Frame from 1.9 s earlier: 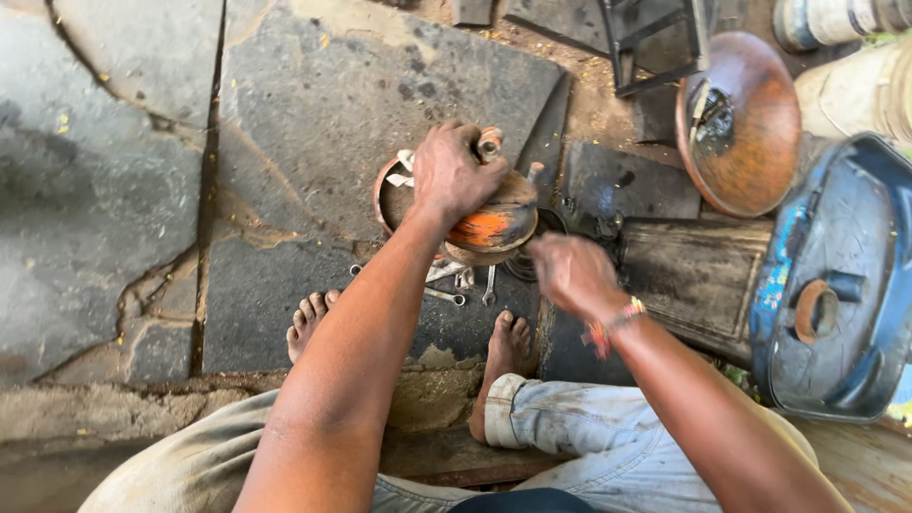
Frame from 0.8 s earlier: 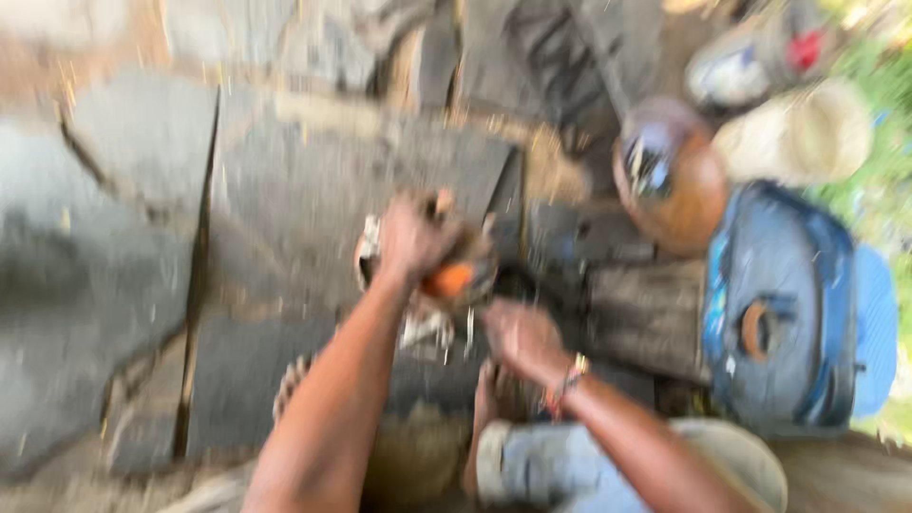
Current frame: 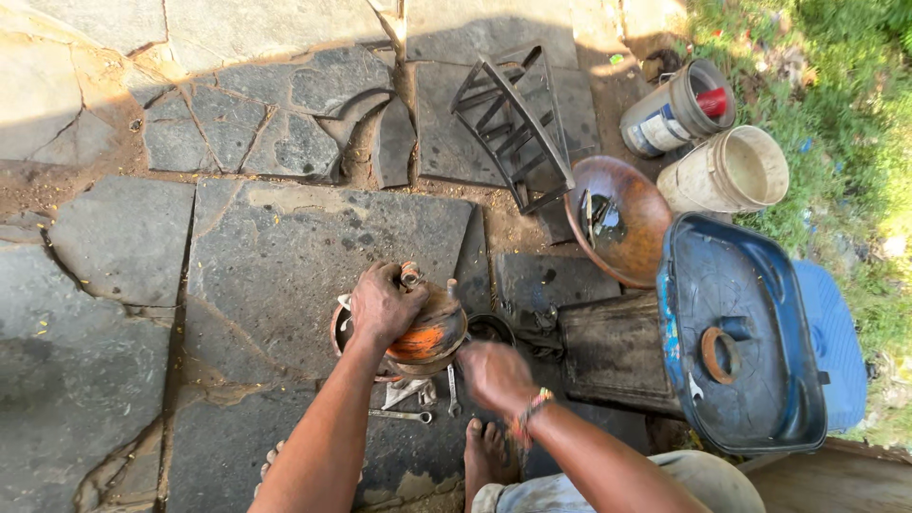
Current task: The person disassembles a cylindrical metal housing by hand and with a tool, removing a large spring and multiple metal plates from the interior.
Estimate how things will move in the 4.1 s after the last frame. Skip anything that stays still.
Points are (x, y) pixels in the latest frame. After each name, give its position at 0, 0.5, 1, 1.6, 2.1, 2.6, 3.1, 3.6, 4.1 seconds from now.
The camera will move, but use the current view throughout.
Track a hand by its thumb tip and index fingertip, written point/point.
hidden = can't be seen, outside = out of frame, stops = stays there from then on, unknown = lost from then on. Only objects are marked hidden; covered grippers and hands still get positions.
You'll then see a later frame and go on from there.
flat metal scraper blade: hidden hidden (455, 354) (462, 351) (466, 349) (455, 366) (460, 358) (479, 372) (486, 306)
right hand: (474, 364)/(462, 358) (474, 363)/(465, 358) (464, 370)/(460, 369) (463, 367)/(454, 361) (477, 360)/(477, 368) (474, 376)/(469, 374) (476, 382)/(467, 373) (479, 337)/(474, 349) (480, 305)/(483, 314)

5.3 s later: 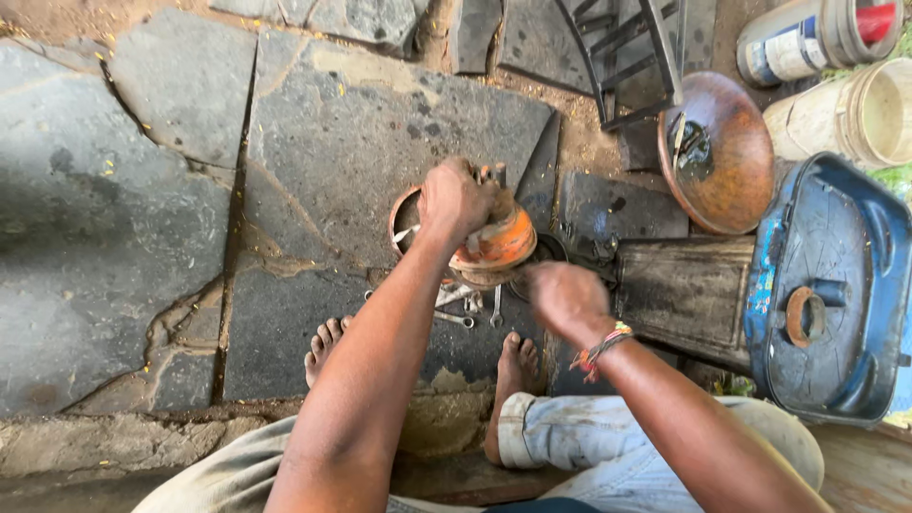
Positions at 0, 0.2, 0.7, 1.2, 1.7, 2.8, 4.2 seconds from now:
flat metal scraper blade: hidden hidden hidden (530, 262) hidden (553, 255) hidden
left hand: (493, 189)/(472, 183) (495, 191)/(473, 185) (496, 194)/(477, 185) (484, 185)/(462, 179) (485, 185)/(463, 185) (530, 193)/(495, 171) (512, 190)/(480, 183)
right hand: (531, 284)/(523, 285) (533, 285)/(522, 282) (531, 302)/(522, 298) (553, 280)/(529, 265) (531, 297)/(524, 296) (546, 226)/(542, 249) (539, 287)/(532, 288)

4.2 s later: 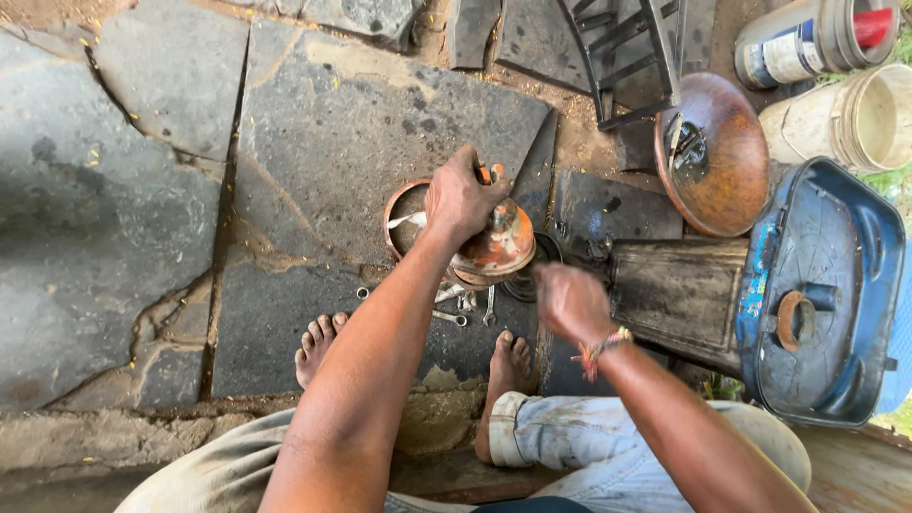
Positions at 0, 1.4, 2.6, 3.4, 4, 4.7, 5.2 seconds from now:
flat metal scraper blade: hidden (534, 245) (536, 250) (538, 251) (540, 253) (480, 290) (512, 265)
left hand: (511, 184)/(479, 176) (516, 178)/(481, 171) (499, 175)/(483, 162) (492, 176)/(482, 165) (491, 176)/(482, 161) (491, 168)/(481, 155) (493, 169)/(487, 157)
right hand: (537, 281)/(528, 283) (544, 244)/(537, 249) (543, 261)/(536, 265) (527, 287)/(531, 295) (547, 262)/(538, 257) (508, 301)/(508, 306) (504, 265)/(507, 260)

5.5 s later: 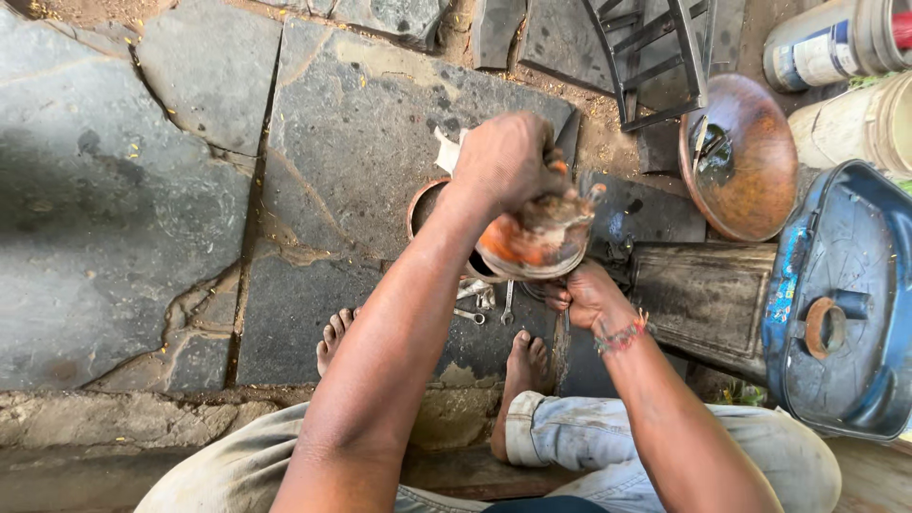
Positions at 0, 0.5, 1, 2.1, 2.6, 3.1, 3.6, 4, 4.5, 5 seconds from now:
orange metal housing with spring and plate: (533, 225) (516, 232) (520, 232) (518, 226) (526, 236) (520, 233) stops
flat metal scraper blade: (549, 285) (560, 256) hidden hidden hidden hidden hidden (548, 270) (539, 275) (471, 330)
left hand: (562, 187)/(533, 161) (543, 177)/(498, 171) (544, 175)/(505, 169) (549, 173)/(507, 167) (548, 180)/(510, 172) (548, 176)/(505, 171) (544, 175)/(506, 168) (543, 170)/(504, 165) (532, 168)/(504, 161) (543, 164)/(504, 159)
right hand: (549, 262)/(545, 263) (565, 263)/(563, 252) (571, 265)/(562, 277) (550, 288)/(545, 299) (549, 298)/(542, 290) (552, 288)/(550, 288) (566, 290)/(564, 290) (561, 285)/(550, 276) (551, 290)/(542, 271) (491, 337)/(477, 327)

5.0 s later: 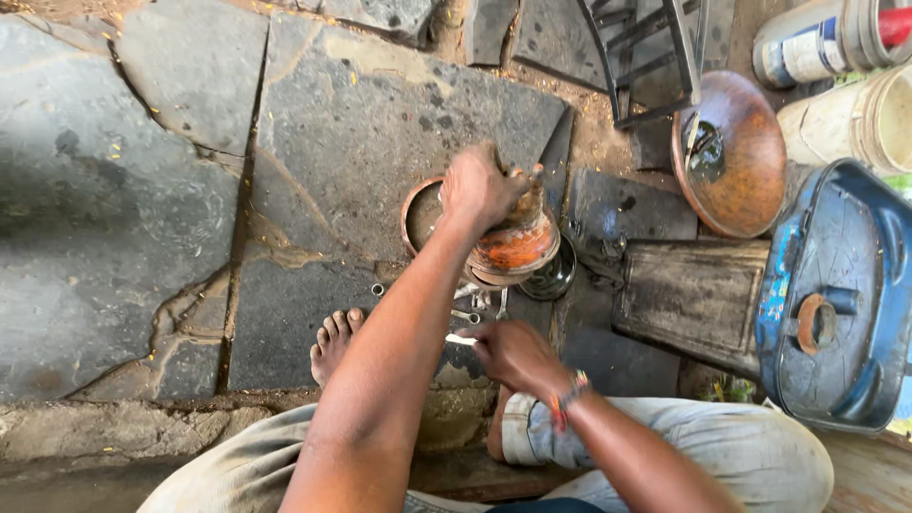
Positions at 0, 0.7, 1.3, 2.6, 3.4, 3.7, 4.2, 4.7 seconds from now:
orange metal housing with spring and plate: (513, 238) (513, 236) (517, 237) (517, 236) (516, 231) (523, 228) (524, 225) (560, 268)
flat metal scraper blade: (463, 339) (524, 297) (571, 264) hidden (529, 298) (584, 237) (574, 237) (665, 297)
left hand: (535, 176)/(497, 171) (537, 179)/(499, 145) (546, 183)/(520, 175) (543, 184)/(515, 179) (537, 188)/(508, 176) (546, 188)/(520, 173) (550, 202)/(524, 179) (483, 223)/(467, 170)
right hand: (483, 347)/(469, 336) (559, 220)/(550, 233) (575, 264)/(572, 255) (534, 293)/(530, 285) (532, 296)/(526, 310) (565, 221)/(555, 236) (553, 222)/(543, 238) (638, 269)/(628, 269)

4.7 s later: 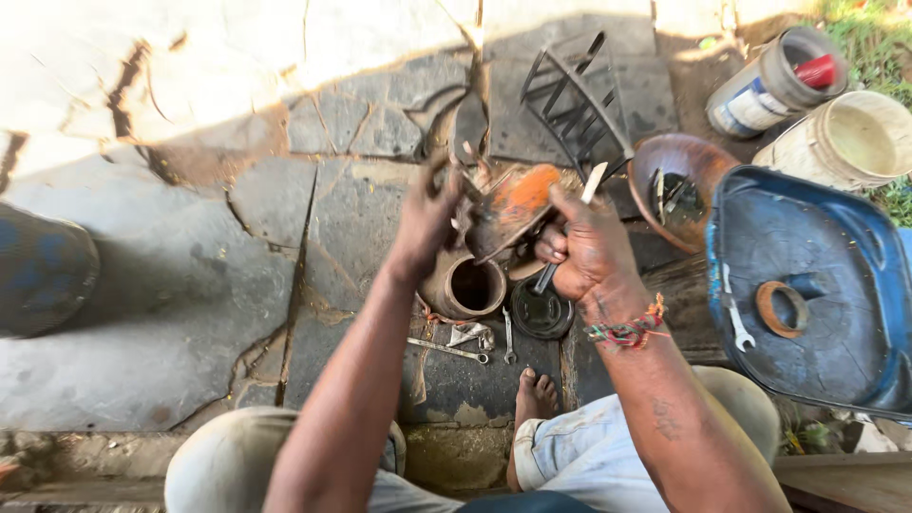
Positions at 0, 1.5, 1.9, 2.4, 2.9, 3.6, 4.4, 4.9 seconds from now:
orange metal housing with spring and plate: (513, 209) (528, 266) (548, 281) (537, 267) (533, 261) (527, 253) (535, 278) (546, 277)
flat metal scraper blade: (576, 214) (626, 298) (631, 264) (593, 331) (574, 328) (581, 322) (589, 338) (636, 276)
left hand: (461, 179)/(453, 163) (451, 224)/(527, 223) (479, 223)/(556, 234) (472, 229)/(528, 224) (468, 230)/(519, 222) (460, 229)/(511, 221) (473, 234)/(524, 233) (486, 235)/(533, 242)
right hand: (555, 195)/(552, 200) (648, 311)/(643, 295) (640, 293)/(636, 287) (615, 323)/(615, 315) (583, 329)/(584, 316) (579, 326)/(577, 313) (601, 326)/(602, 323) (624, 310)/(625, 296)

